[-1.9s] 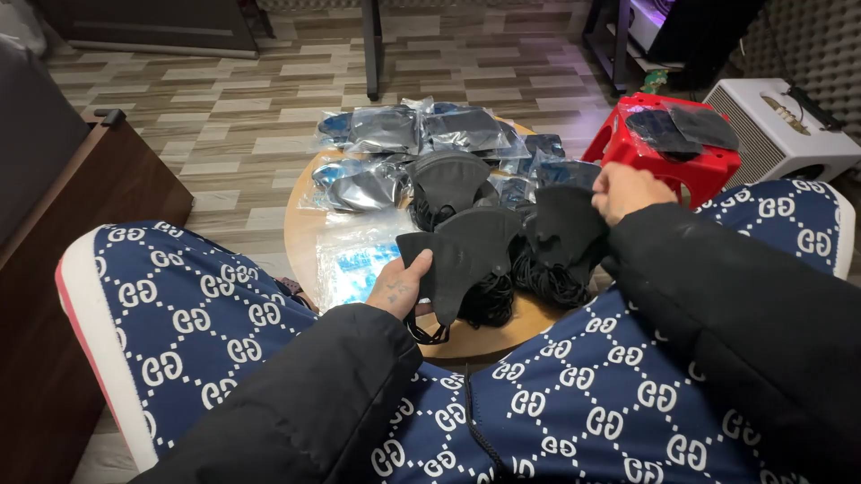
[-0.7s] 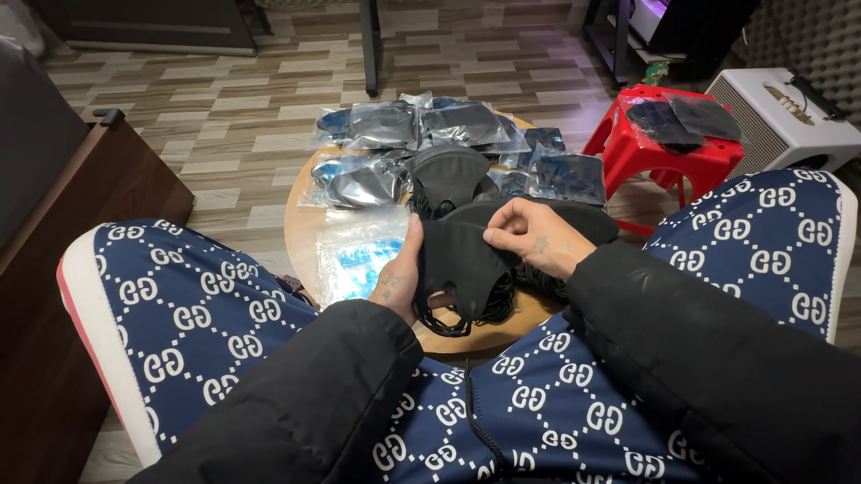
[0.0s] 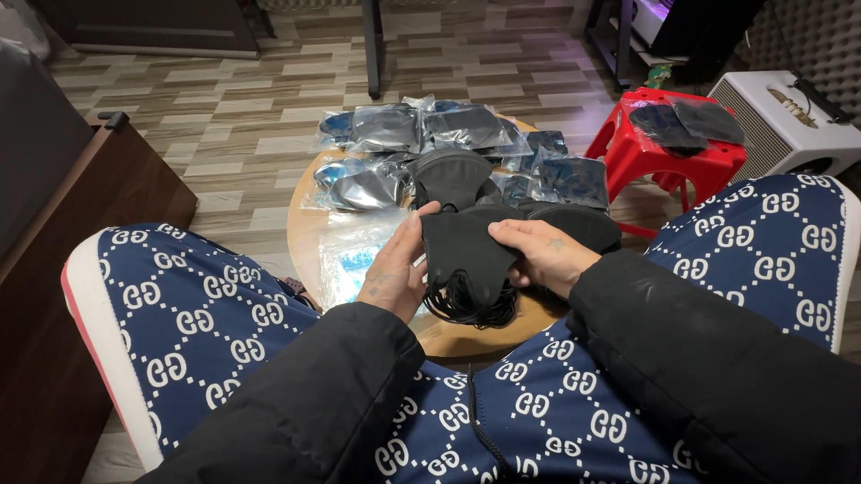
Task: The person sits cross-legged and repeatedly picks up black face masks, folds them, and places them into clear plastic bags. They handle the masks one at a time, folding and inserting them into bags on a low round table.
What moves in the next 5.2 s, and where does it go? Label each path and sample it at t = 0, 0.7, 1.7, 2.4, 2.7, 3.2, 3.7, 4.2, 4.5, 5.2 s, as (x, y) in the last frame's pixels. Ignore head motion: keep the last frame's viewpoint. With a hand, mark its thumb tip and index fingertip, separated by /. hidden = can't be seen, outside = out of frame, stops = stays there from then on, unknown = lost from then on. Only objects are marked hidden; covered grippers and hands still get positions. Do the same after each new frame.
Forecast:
stack of black face masks: (465, 253) (433, 260) (437, 257) (448, 265) (458, 261) (464, 255) (463, 255) (437, 262) stops
black face mask: (576, 225) (576, 225) (573, 222) (459, 258) (464, 253) hidden hidden hidden hidden hidden
black face mask: hidden hidden hidden hidden hidden hidden (559, 233) (559, 233) (559, 233) (580, 223)
left hand: (413, 212)/(433, 202) (423, 246)/(414, 257) (429, 242)/(426, 252) (459, 240)/(461, 250) (435, 217)/(450, 247) (419, 202)/(448, 206) (411, 207)/(444, 202) (430, 247)/(426, 259) (438, 247)/(431, 259) (439, 244)/(432, 255)
right hand: (489, 228)/(487, 247) (526, 238)/(535, 226) (593, 188)/(595, 182) (482, 233)/(487, 225) (480, 235)/(489, 229) (483, 224)/(481, 236) (480, 225)/(478, 241) (547, 239)/(558, 220) (575, 241)/(588, 209) (599, 192)/(597, 185)

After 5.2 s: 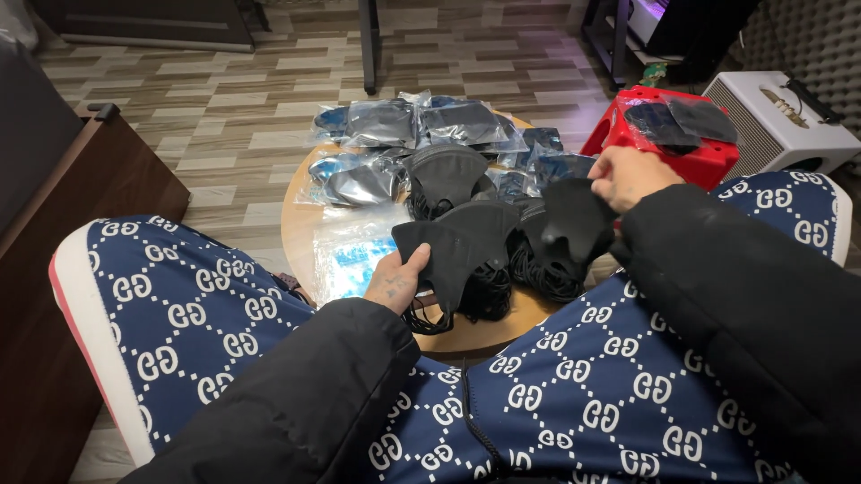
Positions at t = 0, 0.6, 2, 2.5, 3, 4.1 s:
stack of black face masks: (439, 257) (447, 262) (461, 249) (455, 252) (442, 255) (433, 249)
black face mask: (577, 218) (456, 250) hidden hidden hidden hidden
black face mask: hidden hidden (569, 222) (569, 222) (569, 222) (494, 249)
left hand: (436, 239)/(428, 250) (456, 233)/(451, 239) (406, 212)/(432, 205) (443, 235)/(445, 246) (434, 242)/(429, 250) (439, 231)/(432, 241)
right hand: (595, 189)/(593, 182) (483, 233)/(487, 226) (478, 216)/(472, 234) (482, 217)/(487, 229) (570, 233)/(584, 199) (506, 221)/(499, 222)

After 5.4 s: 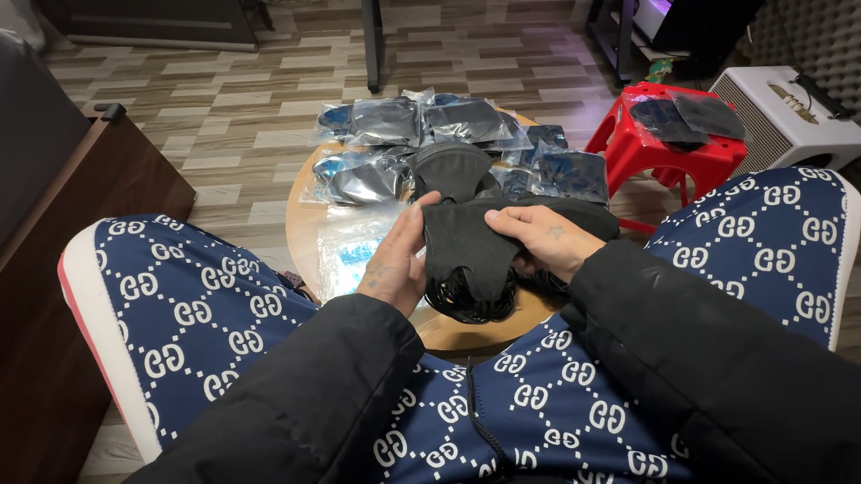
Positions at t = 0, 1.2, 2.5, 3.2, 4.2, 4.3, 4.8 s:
stack of black face masks: (468, 245) (445, 254) (452, 262) (465, 253) (442, 256) stops
black face mask: (584, 219) (584, 219) (459, 253) (465, 250) hidden hidden hidden
left hand: (416, 204)/(435, 192) (444, 239)/(437, 249) (440, 222)/(440, 235) (447, 220)/(459, 230) (438, 248)/(429, 256) stops
right hand: (486, 216)/(490, 240) (576, 233)/(592, 199) (485, 228)/(488, 219) (480, 225)/(484, 235) (532, 226)/(540, 213) (563, 228)/(570, 213) (580, 227)/(595, 198)

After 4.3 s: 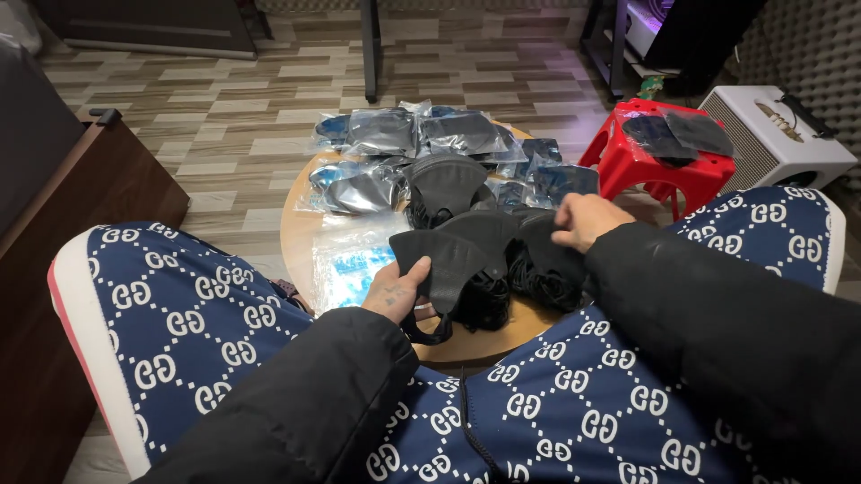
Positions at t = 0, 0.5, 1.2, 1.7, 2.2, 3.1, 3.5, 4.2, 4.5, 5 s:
stack of black face masks: (437, 265) (439, 264) (429, 249) (448, 267) (459, 264) (494, 242) (468, 258) (434, 257) (439, 256) (442, 258)
black face mask: (545, 238) (545, 238) (501, 260) (458, 256) (465, 254) hidden hidden hidden hidden hidden
left hand: (435, 256)/(426, 263) (436, 254)/(429, 262) (433, 240)/(426, 245) (464, 245)/(464, 248) (449, 225)/(460, 248) (456, 234)/(453, 224) (418, 211)/(438, 202) (436, 246)/(426, 253) (443, 246)/(430, 253) (450, 248)/(439, 256)
right hand: (555, 239)/(563, 224) (572, 237)/(587, 209) (524, 219)/(511, 219) (481, 238)/(489, 229) (480, 230)/(488, 221) (497, 203)/(501, 207) (473, 218)/(475, 241) (517, 229)/(528, 221) (567, 240)/(584, 213) (574, 231)/(586, 207)

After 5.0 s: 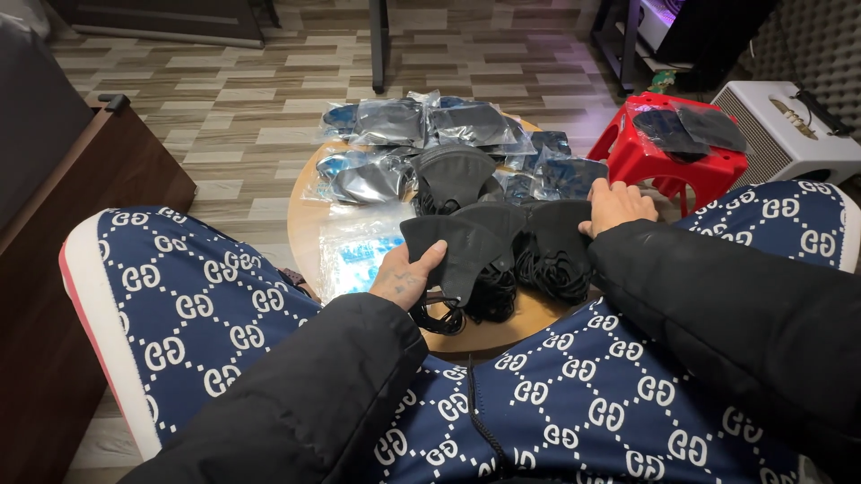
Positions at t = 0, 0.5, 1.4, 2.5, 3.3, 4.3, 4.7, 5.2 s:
stack of black face masks: (451, 250) (447, 249) (455, 257) (501, 202) (452, 243) (452, 246) (441, 241) (459, 255)
black face mask: (560, 229) (579, 217) (463, 246) hidden hidden hidden hidden hidden
black face mask: hidden hidden hidden hidden (560, 245) (570, 223) (489, 256) (466, 246)
left hand: (460, 240)/(448, 248) (448, 239)/(442, 244) (467, 244)/(464, 244) (481, 251)/(463, 233) (459, 238)/(446, 247) (454, 242)/(445, 249) (452, 239)/(443, 247) (467, 242)/(463, 245)
right hand: (584, 227)/(597, 202) (604, 184)/(605, 179) (486, 233)/(493, 221) (524, 180)/(528, 193) (521, 212)/(532, 203) (599, 189)/(596, 187) (512, 225)/(498, 231) (488, 228)/(495, 224)

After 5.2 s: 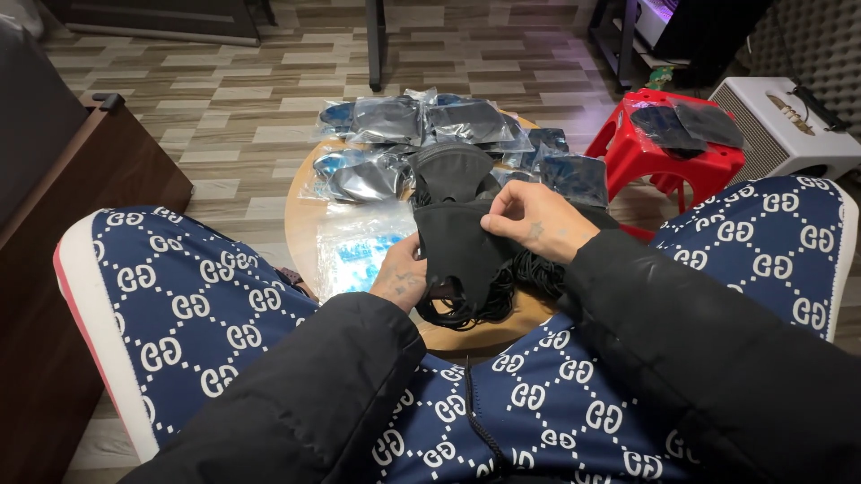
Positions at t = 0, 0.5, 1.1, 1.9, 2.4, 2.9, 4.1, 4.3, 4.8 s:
stack of black face masks: (457, 253) (469, 243) (470, 245) (444, 244) (442, 243) (454, 253) (467, 235) (470, 234) (476, 236)
black face mask: hidden hidden (570, 224) (570, 224) (574, 214) (457, 240) hidden hidden hidden
left hand: (465, 239)/(461, 243) (451, 215)/(460, 228) (424, 197)/(440, 207) (437, 237)/(429, 244) (438, 232)/(429, 239) (444, 236)/(439, 236) (418, 195)/(435, 180) (422, 194)/(438, 179) (452, 232)/(442, 225)
right hand: (486, 225)/(493, 221) (481, 216)/(489, 233) (483, 211)/(487, 232) (579, 234)/(592, 205) (593, 180)/(591, 175) (480, 213)/(478, 204) (486, 198)/(491, 224) (485, 196)/(489, 220) (475, 225)/(479, 225)

